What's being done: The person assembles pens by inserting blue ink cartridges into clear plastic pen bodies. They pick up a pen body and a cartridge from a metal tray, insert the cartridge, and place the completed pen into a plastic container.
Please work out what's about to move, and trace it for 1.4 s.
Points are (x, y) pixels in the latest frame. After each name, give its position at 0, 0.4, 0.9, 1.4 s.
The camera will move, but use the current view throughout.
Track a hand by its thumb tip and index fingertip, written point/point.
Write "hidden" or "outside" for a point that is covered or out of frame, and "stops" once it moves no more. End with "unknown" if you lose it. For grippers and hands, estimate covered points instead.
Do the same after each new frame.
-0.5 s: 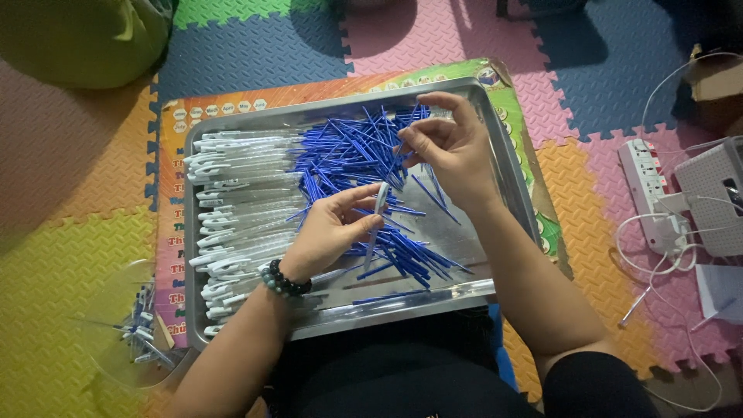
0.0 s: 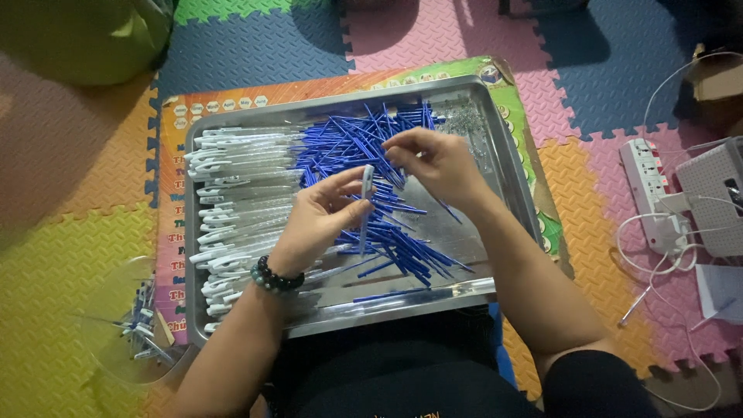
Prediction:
clear pen body with white clip: (366, 206) (346, 189) (355, 199) (372, 219)
blue ink cartridge: hidden (381, 194) (400, 168) (401, 149)
left hand: (373, 207)/(369, 165) (349, 186)/(329, 139) (357, 195)/(343, 145) (378, 215)/(377, 181)
right hand: (388, 151)/(386, 144) (385, 198)/(384, 196) (391, 201)/(385, 185) (395, 143)/(398, 125)

